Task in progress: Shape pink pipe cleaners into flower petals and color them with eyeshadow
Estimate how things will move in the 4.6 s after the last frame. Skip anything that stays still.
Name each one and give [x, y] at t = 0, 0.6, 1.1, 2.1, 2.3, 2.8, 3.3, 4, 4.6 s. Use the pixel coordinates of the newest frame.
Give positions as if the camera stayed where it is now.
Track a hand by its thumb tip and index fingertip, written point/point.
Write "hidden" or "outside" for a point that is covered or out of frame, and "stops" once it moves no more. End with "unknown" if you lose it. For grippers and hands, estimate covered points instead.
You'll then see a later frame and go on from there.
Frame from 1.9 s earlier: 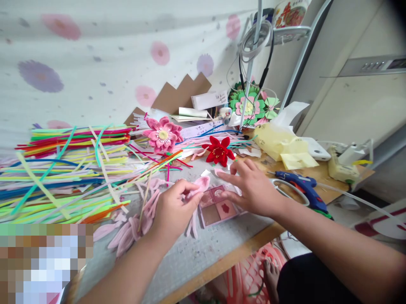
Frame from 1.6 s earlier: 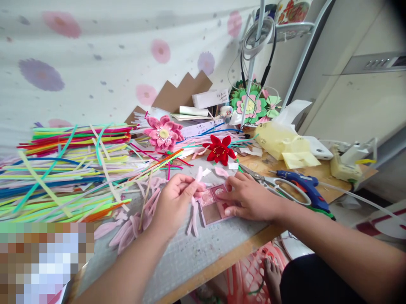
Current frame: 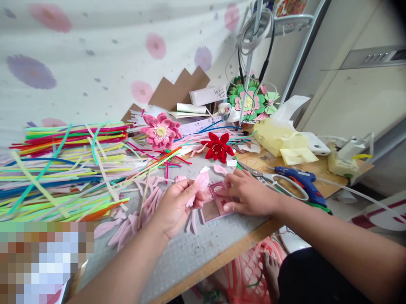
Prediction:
pink pipe cleaner petal: [220, 169] [220, 169] [220, 169] [220, 169] [220, 169] [213, 167] [217, 170] [204, 183] [202, 188]
left hand: [202, 184]/[199, 189] [198, 183]/[200, 191] [201, 185]/[198, 196] [190, 174]/[188, 172] [208, 173]/[213, 165] [210, 163]/[213, 163] [217, 168]/[219, 171] [201, 190]/[201, 186] [201, 193]/[204, 194]
right hand: [223, 211]/[217, 196] [217, 217]/[204, 179] [224, 209]/[216, 193] [245, 163]/[241, 147] [247, 164]/[242, 148] [229, 203]/[224, 196] [227, 206]/[226, 197] [221, 199]/[211, 176] [216, 205]/[207, 180]

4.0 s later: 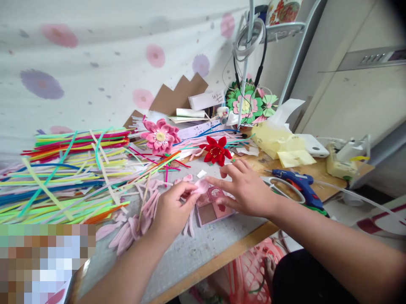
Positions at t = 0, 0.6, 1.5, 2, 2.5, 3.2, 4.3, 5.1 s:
left hand: [197, 194]/[197, 190] [197, 197]/[200, 197] [195, 190]/[192, 190] [201, 195]/[203, 196] [195, 190]/[196, 194] [197, 190]/[197, 196] stops
right hand: [216, 202]/[207, 180] [212, 208]/[203, 184] [218, 202]/[210, 173] [213, 214]/[202, 179] [220, 205]/[211, 185] [211, 213]/[201, 181] [219, 217]/[214, 201] [209, 220]/[201, 186]

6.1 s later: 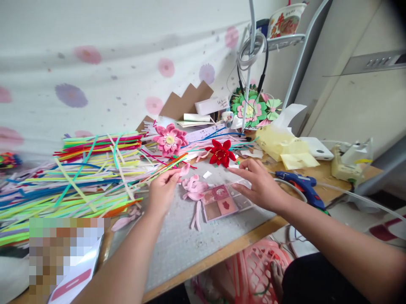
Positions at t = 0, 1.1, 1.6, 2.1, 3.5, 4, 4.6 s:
pink pipe cleaner petal: [183, 171] [193, 182] hidden hidden hidden hidden hidden
pink pipe cleaner petal: hidden hidden [136, 227] [136, 221] [202, 194] [198, 193] [197, 192]
left hand: [179, 174]/[180, 170] [146, 210]/[148, 213] [137, 229]/[142, 229] [140, 220]/[144, 210] [207, 191]/[204, 192] [206, 194]/[203, 201] [206, 197]/[202, 201]
right hand: [233, 185]/[228, 169] [233, 190]/[225, 179] [229, 195]/[220, 184] [231, 206]/[221, 196] [226, 213]/[210, 185] [218, 193]/[199, 188] [216, 193]/[199, 187]

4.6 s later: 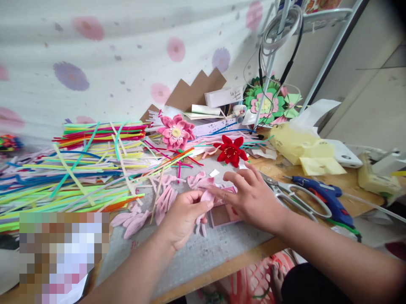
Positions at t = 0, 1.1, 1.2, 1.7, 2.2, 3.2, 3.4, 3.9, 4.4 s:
pink pipe cleaner petal: [207, 196] [213, 201] [215, 201] [218, 203] [202, 203] [203, 206] [208, 203] [211, 206] [166, 253]
left hand: [217, 202]/[212, 207] [216, 200]/[214, 205] [216, 200]/[215, 205] [218, 202]/[216, 209] [210, 197]/[205, 201] [211, 203]/[205, 206] [209, 200]/[203, 211] [210, 202]/[209, 214] [175, 238]/[173, 246]
right hand: [227, 197]/[208, 190] [232, 244]/[209, 208] [233, 238]/[211, 202] [229, 240]/[212, 205] [237, 214]/[227, 199] [223, 231]/[208, 200] [223, 231]/[212, 195] [224, 229]/[210, 202] [239, 219]/[228, 204]

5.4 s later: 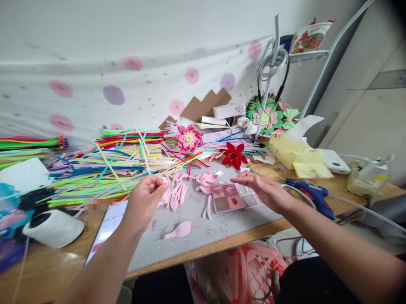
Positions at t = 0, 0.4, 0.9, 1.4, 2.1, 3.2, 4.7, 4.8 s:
pink pipe cleaner petal: [164, 186] [211, 179] [209, 184] [210, 183] [208, 185] [208, 181] stops
left hand: [169, 184]/[162, 185] [214, 175]/[209, 174] [212, 181]/[207, 187] [211, 184]/[206, 193] [207, 186]/[201, 189] [208, 180]/[207, 184] [206, 182]/[198, 190] [206, 182]/[197, 190]
right hand: [253, 176]/[233, 181] [250, 194]/[231, 174] [216, 201]/[212, 178] [216, 200]/[211, 179] [219, 203]/[211, 179] [232, 202]/[228, 194] [231, 204]/[230, 199] [231, 204]/[230, 198]

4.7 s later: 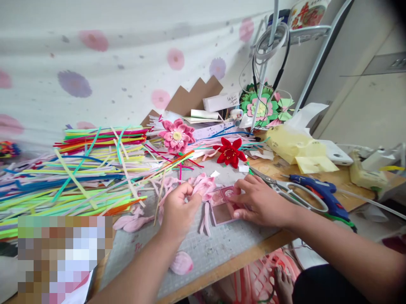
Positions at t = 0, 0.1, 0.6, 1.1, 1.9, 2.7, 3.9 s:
pink pipe cleaner petal: [202, 188] [203, 188] [202, 195] [207, 194] [201, 192] [203, 196] [196, 230]
left hand: [202, 191]/[191, 203] [202, 191]/[190, 204] [204, 196]/[197, 208] [204, 197]/[199, 208] [202, 192]/[196, 202] [206, 196]/[198, 203] [140, 228]/[146, 220]
right hand: [234, 217]/[232, 207] [233, 216]/[231, 206] [215, 223]/[207, 190] [219, 217]/[213, 189] [233, 209]/[230, 202] [220, 220]/[208, 190] [234, 213]/[232, 206]

